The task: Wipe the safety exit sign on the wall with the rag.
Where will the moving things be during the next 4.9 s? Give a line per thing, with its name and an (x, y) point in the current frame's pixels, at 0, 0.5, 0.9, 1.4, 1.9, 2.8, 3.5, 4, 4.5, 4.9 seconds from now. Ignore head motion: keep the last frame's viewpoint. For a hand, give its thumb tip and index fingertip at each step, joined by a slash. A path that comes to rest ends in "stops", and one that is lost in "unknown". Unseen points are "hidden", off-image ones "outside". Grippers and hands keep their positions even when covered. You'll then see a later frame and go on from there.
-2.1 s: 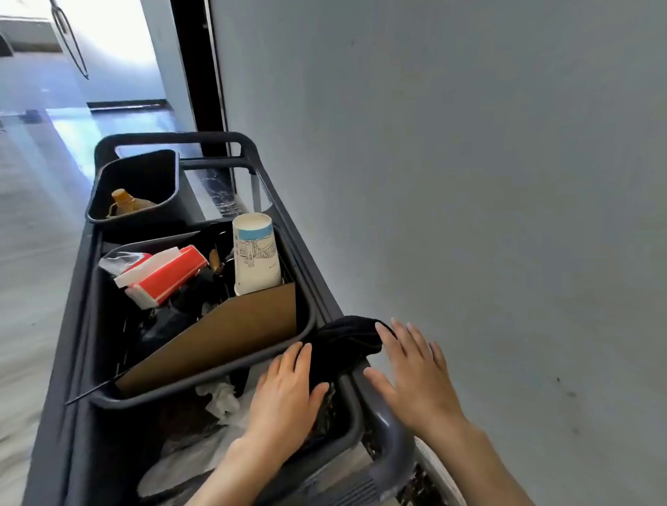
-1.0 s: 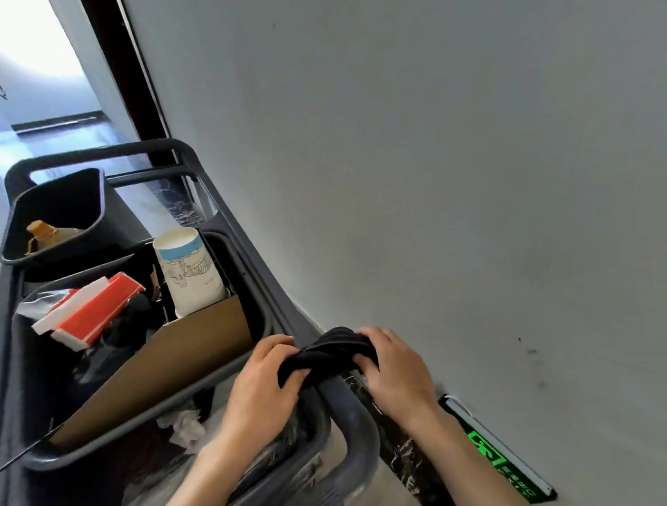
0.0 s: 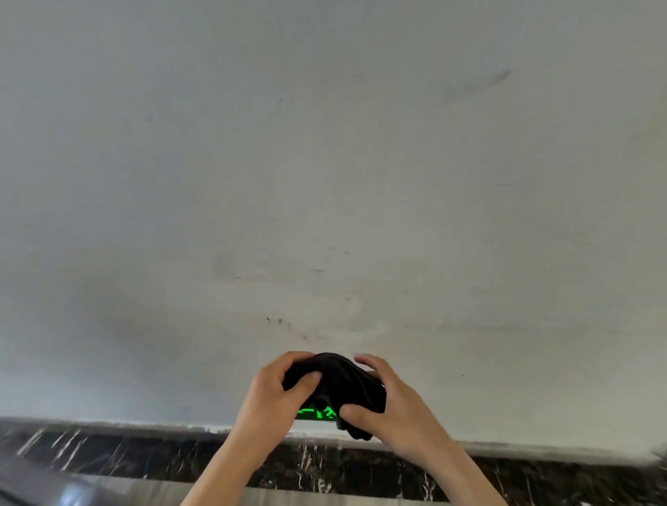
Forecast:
black cloth rag: (338, 386) (337, 380) (334, 411) (342, 424) (342, 430) (293, 393) (309, 397) (343, 399) (353, 399) (361, 426)
left hand: (312, 374)/(321, 362) (315, 365)/(320, 365) (323, 413)/(321, 405) (328, 424)/(335, 419) (319, 368)/(322, 355) (327, 349)/(332, 333) (325, 347)/(331, 334) stops
right hand: (343, 404)/(348, 364) (348, 382)/(345, 375) (336, 402)/(339, 392) (343, 423)/(346, 409) (343, 431)/(347, 415) (292, 416)/(291, 396) (311, 416)/(314, 401) (343, 420)/(348, 402) (349, 407)/(356, 395) (358, 434)/(361, 424)

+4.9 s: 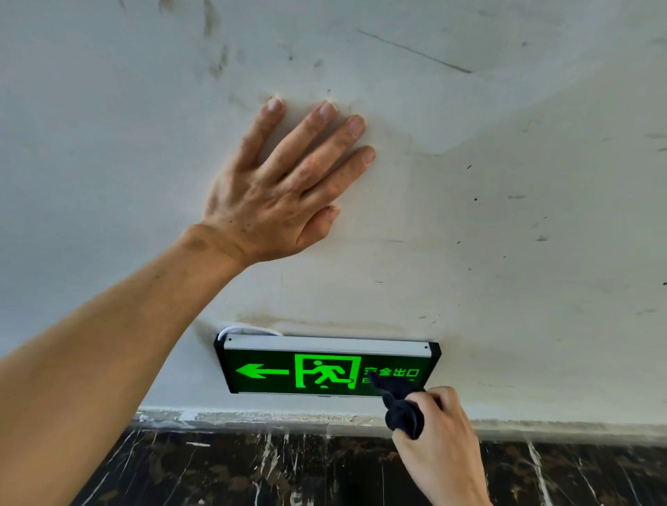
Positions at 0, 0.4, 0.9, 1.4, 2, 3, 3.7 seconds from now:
black cloth rag: (400, 405) (464, 389) (446, 365) (434, 380) (417, 402) (396, 432) (363, 418)
right hand: (393, 425)/(398, 400) (453, 396)/(476, 376) (435, 360)/(452, 333) (430, 371)/(443, 353) (415, 395)/(428, 378) (398, 419)/(403, 416) (363, 404)/(367, 394)

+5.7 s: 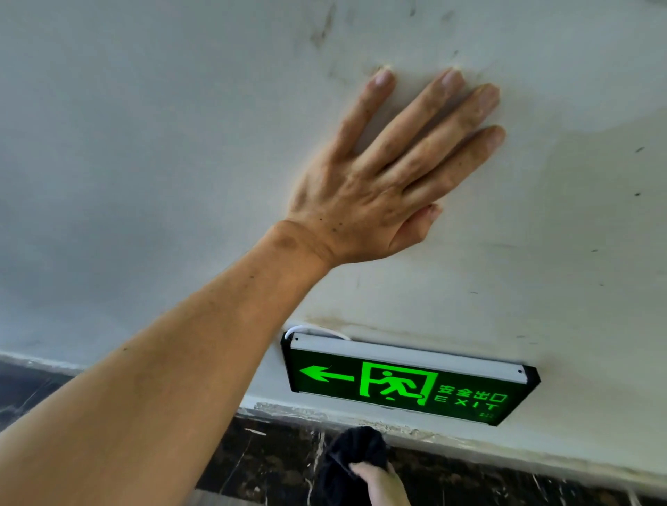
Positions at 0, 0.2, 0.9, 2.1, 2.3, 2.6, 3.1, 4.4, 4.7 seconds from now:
black cloth rag: hidden (428, 470) (519, 420) (310, 377) (297, 382) (300, 391) (342, 414) (483, 430) (515, 430)

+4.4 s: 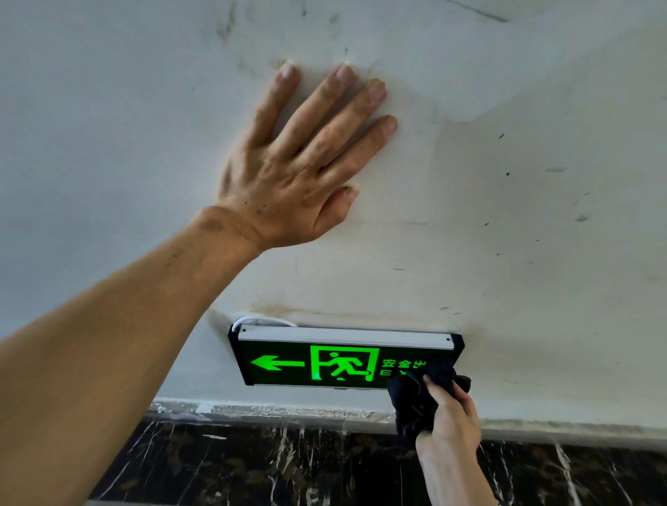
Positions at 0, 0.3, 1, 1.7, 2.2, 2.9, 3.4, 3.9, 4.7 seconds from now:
black cloth rag: (421, 396) (442, 389) (466, 432) (276, 426) (181, 352) (217, 349) (234, 377) (246, 401) (316, 412)
left hand: (347, 167)/(374, 96) (346, 178)/(376, 103) (405, 359)/(431, 338) (271, 425)/(276, 392) (191, 355)/(160, 339) (227, 368)/(217, 343) (234, 393)/(237, 370) (244, 402)/(247, 393) (299, 385)/(312, 363)
right hand: (421, 375)/(442, 372) (446, 371)/(459, 362) (449, 467)/(474, 385) (351, 256)/(373, 176) (343, 226)/(355, 165) (343, 227)/(354, 164) (343, 226)/(355, 165) (343, 224)/(356, 160) (341, 330)/(338, 259)

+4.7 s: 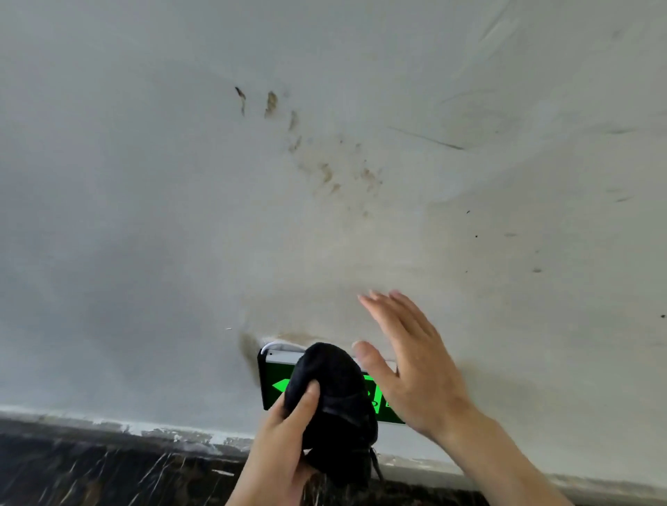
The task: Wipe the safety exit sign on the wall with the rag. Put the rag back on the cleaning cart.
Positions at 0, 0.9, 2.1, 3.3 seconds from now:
black cloth rag: (333, 412) (370, 327) hidden hidden
left hand: (322, 387)/(330, 375) (318, 283)/(337, 284) unknown
right hand: (356, 340)/(355, 291) (428, 363)/(416, 332) unknown

